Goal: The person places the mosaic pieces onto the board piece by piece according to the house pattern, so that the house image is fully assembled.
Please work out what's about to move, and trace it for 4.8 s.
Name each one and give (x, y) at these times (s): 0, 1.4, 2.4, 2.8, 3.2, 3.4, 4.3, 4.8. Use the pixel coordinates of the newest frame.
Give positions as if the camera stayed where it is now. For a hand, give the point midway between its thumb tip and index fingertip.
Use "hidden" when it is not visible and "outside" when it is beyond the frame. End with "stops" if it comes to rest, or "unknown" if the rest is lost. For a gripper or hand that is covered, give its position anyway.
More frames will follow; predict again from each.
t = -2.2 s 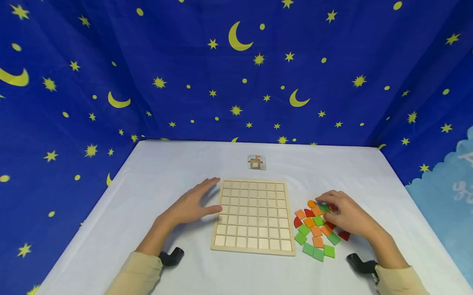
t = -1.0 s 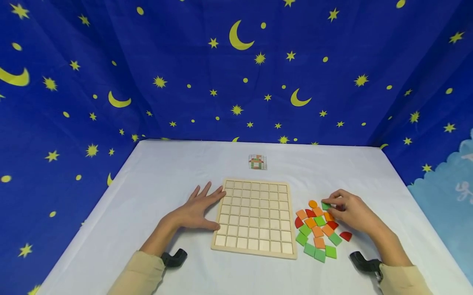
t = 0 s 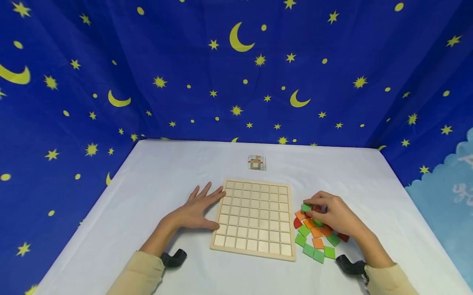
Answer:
mint green square tile: (306, 207) (271, 216) (246, 219) (238, 222) (234, 221) stops
right hand: (303, 209) (268, 217) (243, 220) (235, 223) (230, 222) (229, 221) (250, 223) (282, 219)

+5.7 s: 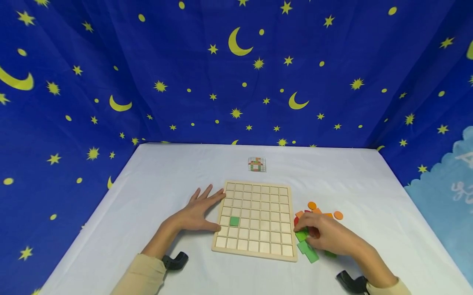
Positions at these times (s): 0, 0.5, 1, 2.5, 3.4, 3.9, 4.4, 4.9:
lime green square tile: (302, 235) (302, 228) (290, 228) (252, 233) (235, 232) stops
right hand: (300, 236) (297, 230) (288, 229) (249, 233) (232, 233) stops

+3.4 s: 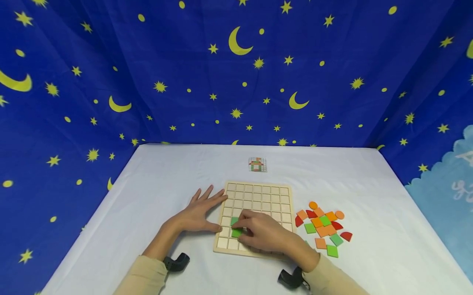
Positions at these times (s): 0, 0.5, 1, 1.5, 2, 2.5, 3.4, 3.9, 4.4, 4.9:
right hand: (233, 234) (231, 233) (232, 234) (234, 234) (236, 235) (250, 236) (286, 238) (299, 246) (302, 248) (304, 249)

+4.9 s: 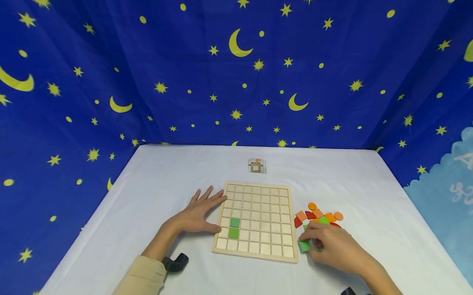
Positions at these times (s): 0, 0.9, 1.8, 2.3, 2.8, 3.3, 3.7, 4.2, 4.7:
mint green square tile: (305, 246) (279, 238) (261, 240) (250, 242) (238, 245) (232, 244) stops
right hand: (303, 249) (277, 240) (258, 242) (247, 245) (234, 247) (229, 245) (228, 249) (236, 246) (253, 240)

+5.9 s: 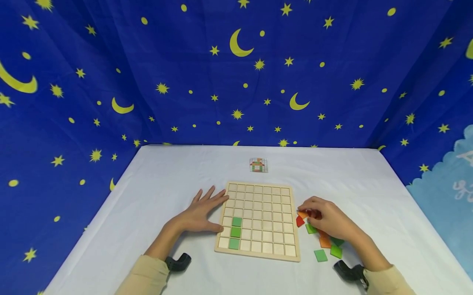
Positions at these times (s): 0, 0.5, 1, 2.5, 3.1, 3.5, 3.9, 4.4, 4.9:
peach square tile: (302, 215) (304, 215) (302, 215) (279, 225) (271, 230) (264, 233) (256, 238) (247, 244) (245, 245)
right hand: (301, 215) (302, 216) (300, 216) (276, 227) (267, 233) (260, 235) (252, 240) (243, 246) (241, 248)

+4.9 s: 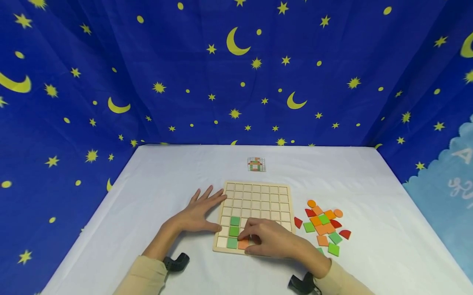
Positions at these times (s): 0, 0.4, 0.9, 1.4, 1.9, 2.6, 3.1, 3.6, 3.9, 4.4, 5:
right hand: (239, 248) (241, 246) (257, 236) (271, 229) (289, 220) (310, 212) (315, 211) (320, 208) (321, 208) (321, 208) (316, 208)

